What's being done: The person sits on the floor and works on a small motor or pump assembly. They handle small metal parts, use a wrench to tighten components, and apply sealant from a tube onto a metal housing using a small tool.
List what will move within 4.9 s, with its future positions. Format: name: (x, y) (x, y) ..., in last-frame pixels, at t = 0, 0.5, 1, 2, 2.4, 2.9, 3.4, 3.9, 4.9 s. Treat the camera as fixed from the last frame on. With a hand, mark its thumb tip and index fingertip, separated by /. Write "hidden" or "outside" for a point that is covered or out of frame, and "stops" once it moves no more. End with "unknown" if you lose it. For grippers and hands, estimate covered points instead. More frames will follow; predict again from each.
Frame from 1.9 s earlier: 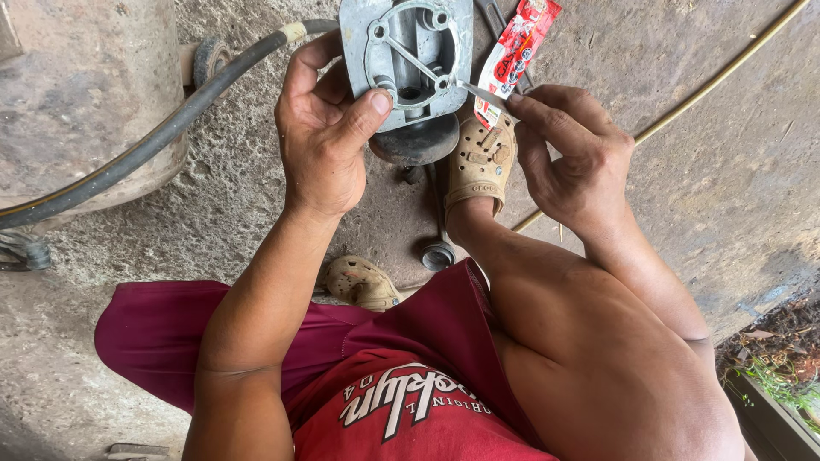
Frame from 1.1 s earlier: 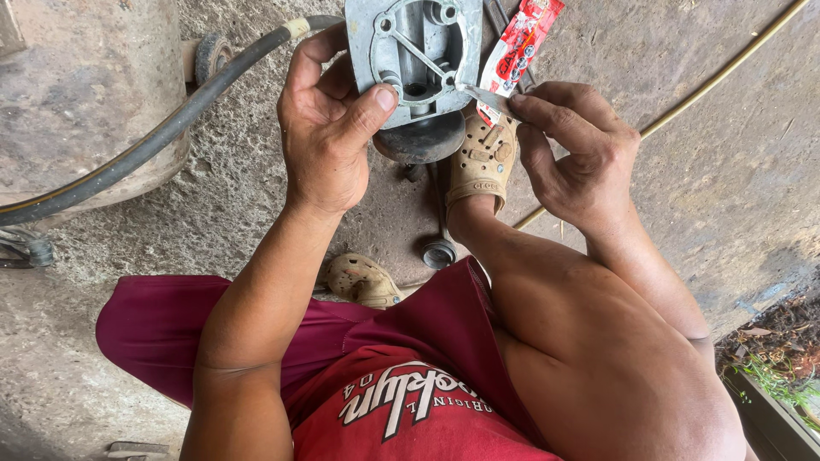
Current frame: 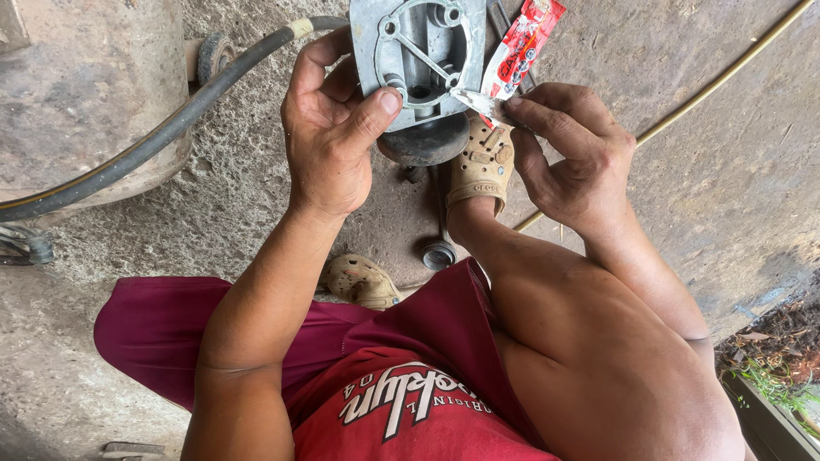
gray finned metal cylinder head: (419, 56) (423, 57) (426, 56) (417, 53) (423, 56) (425, 56) (427, 54) (429, 55) (418, 36)
small metal knife blade: (493, 110) (487, 115) (486, 112) (501, 112) (488, 114) (484, 116) (485, 115) (477, 116) (519, 93)
left hand: (390, 98)/(362, 45) (394, 100)/(368, 46) (395, 98)/(369, 45) (390, 99)/(362, 46) (395, 98)/(367, 46) (395, 99)/(370, 45) (399, 98)/(371, 45) (399, 99)/(371, 46) (421, 100)/(397, 58)
right hand: (520, 128)/(514, 110) (520, 129)/(508, 111) (519, 130)/(511, 112) (527, 128)/(523, 109) (521, 130)/(510, 112) (518, 130)/(509, 112) (518, 131)/(507, 112) (517, 128)/(507, 115) (545, 116)/(537, 91)

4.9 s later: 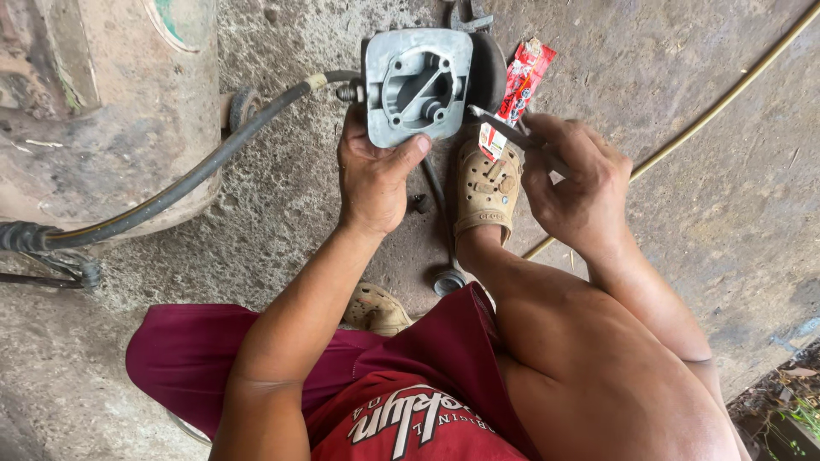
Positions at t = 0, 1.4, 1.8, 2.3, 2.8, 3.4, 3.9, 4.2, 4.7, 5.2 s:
gray finned metal cylinder head: (418, 87) (447, 75) (446, 73) (444, 72) (443, 75) (445, 78) (443, 82) (445, 84) (454, 95) (444, 89)
small metal knife blade: (510, 132) (501, 101) (501, 100) (506, 103) (507, 103) (508, 108) (527, 129) (513, 121) (527, 120) (517, 126)
left hand: (422, 141)/(401, 105) (454, 145)/(433, 119) (454, 144)/(430, 113) (453, 145)/(431, 121) (453, 147)/(434, 128) (452, 150)/(430, 116) (450, 147)/(430, 121) (448, 150)/(429, 110) (447, 156)/(422, 109) (441, 152)/(425, 114)
right hand: (536, 151)/(525, 129) (525, 152)/(513, 112) (526, 151)/(515, 112) (530, 152)/(521, 115) (528, 154)/(522, 117) (535, 154)/(525, 121) (551, 154)/(530, 127) (555, 149)/(529, 121) (561, 144)/(545, 117) (547, 148)/(529, 124)

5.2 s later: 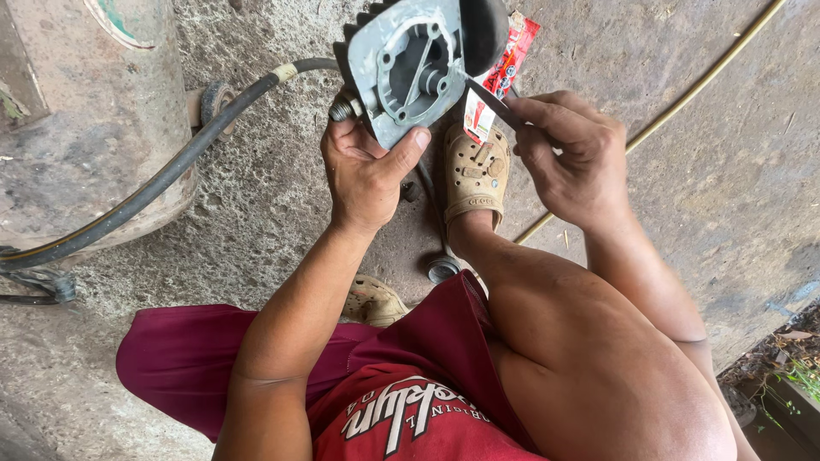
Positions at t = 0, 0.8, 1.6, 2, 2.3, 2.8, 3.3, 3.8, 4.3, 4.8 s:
gray finned metal cylinder head: (410, 72) (411, 70) outside outside outside outside outside outside outside hidden
small metal knife blade: (497, 106) (491, 98) (529, 55) (556, 33) (579, 25) (547, 13) (493, 17) (515, 58) (521, 59) (522, 114)
red and white sealant packet: (497, 78) (497, 78) (498, 69) (495, 63) (514, 70) (465, 101) (431, 118) (449, 162) (436, 165) (409, 174)
right hand: (529, 127)/(509, 104) (508, 133)/(507, 102) (495, 73)/(530, 66) (506, 45)/(519, 40) (533, 35)/(542, 42) (488, 63)/(497, 63) (447, 82)/(446, 49) (459, 118)/(458, 88) (471, 107)/(474, 107) (531, 145)/(519, 116)

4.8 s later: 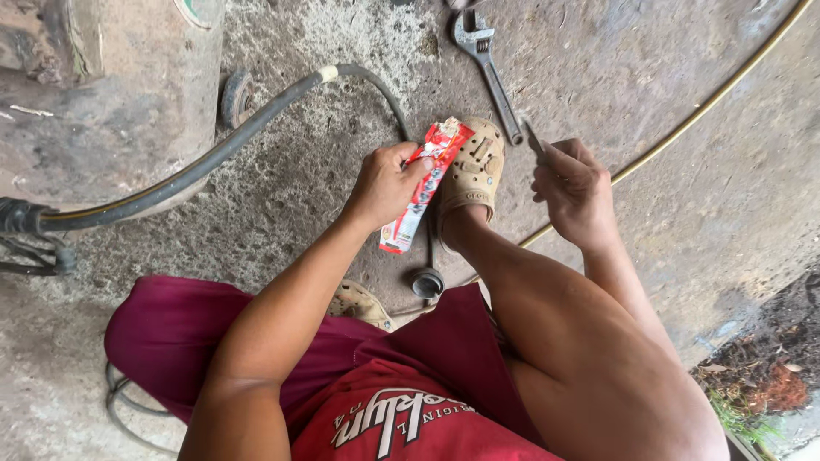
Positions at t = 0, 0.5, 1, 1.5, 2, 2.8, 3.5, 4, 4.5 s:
small metal knife blade: (536, 145) (491, 144) (480, 144) (467, 156) (472, 158) (556, 97) (553, 88) (555, 86) (567, 103)
red and white sealant packet: (424, 184) (424, 185) (411, 189) (413, 201) (417, 200) (493, 98) (519, 81) stops
left hand: (430, 161)/(423, 166) (436, 152)/(427, 157) (429, 150)/(419, 155) (426, 160)/(417, 167) (428, 165)/(419, 170) (497, 86)/(501, 72) outside outside outside
right hand: (539, 173)/(533, 146) (516, 162)/(505, 145) (512, 164)/(501, 148) (497, 170)/(482, 156) (499, 172)/(485, 157) (556, 121)/(549, 111) (558, 96)/(556, 85) (559, 103)/(559, 91) (573, 112)/(577, 96)

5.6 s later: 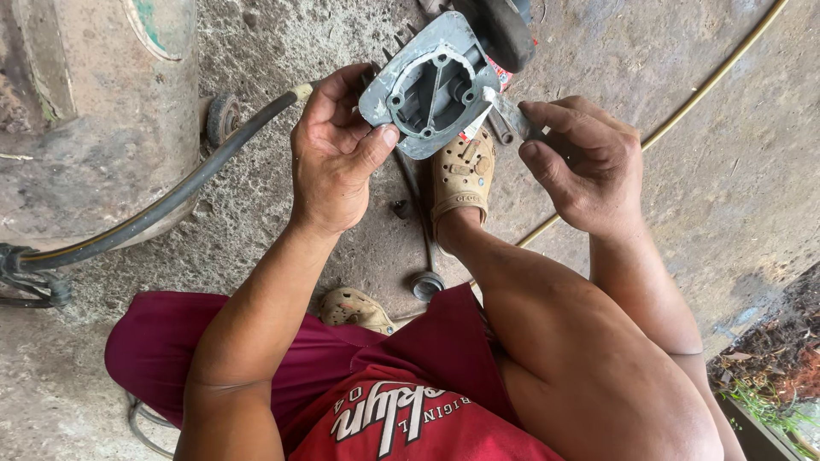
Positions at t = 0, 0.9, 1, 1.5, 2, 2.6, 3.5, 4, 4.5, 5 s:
small metal knife blade: (515, 118) (502, 125) (501, 125) (500, 129) (494, 123) (493, 129) (489, 130) (488, 137) (504, 125) (487, 134)
left hand: (391, 133)/(369, 72) (382, 135)/(356, 80) stops
right hand: (523, 144)/(528, 111) (514, 152)/(515, 117) (513, 152)/(515, 116) (525, 149)/(518, 121) (527, 148)/(510, 127) (525, 153)/(510, 133) (522, 156)/(506, 138) (522, 159)/(503, 140) (529, 149)/(522, 125) (519, 155)/(503, 135)

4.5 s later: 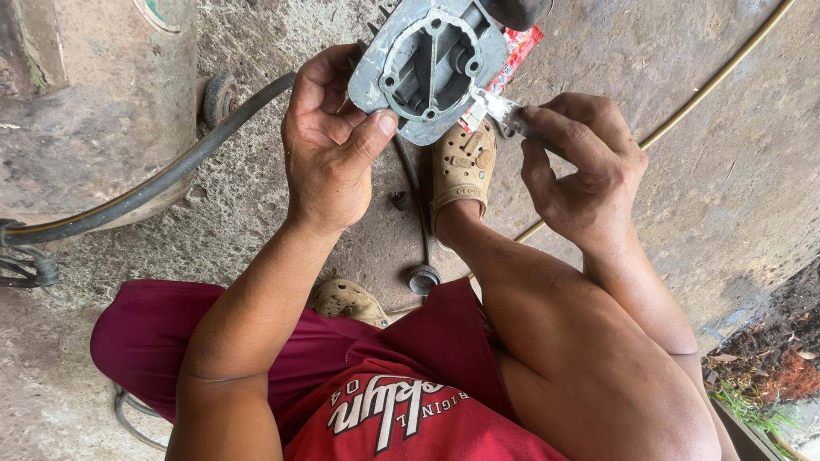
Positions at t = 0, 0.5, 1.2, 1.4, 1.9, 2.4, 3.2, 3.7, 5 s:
gray finned metal cylinder head: (429, 64) (427, 62) (422, 60) stops
small metal knife blade: (510, 114) (492, 123) (483, 130) (481, 130) (490, 126) (495, 119) (484, 122) (477, 125) (470, 132)
left hand: (387, 120)/(358, 60) (384, 118)/(357, 61) (381, 117)/(353, 60) (382, 116)/(354, 58) (381, 117)/(353, 60) (381, 117)/(352, 57) (378, 119)/(339, 64) stops
right hand: (533, 139)/(529, 114) (524, 145)/(508, 124) (513, 153)/(499, 129) (508, 154)/(494, 129) (513, 146)/(509, 122) (528, 145)/(518, 126) (518, 136)/(500, 116) (508, 145)/(491, 123) (493, 152)/(489, 124)

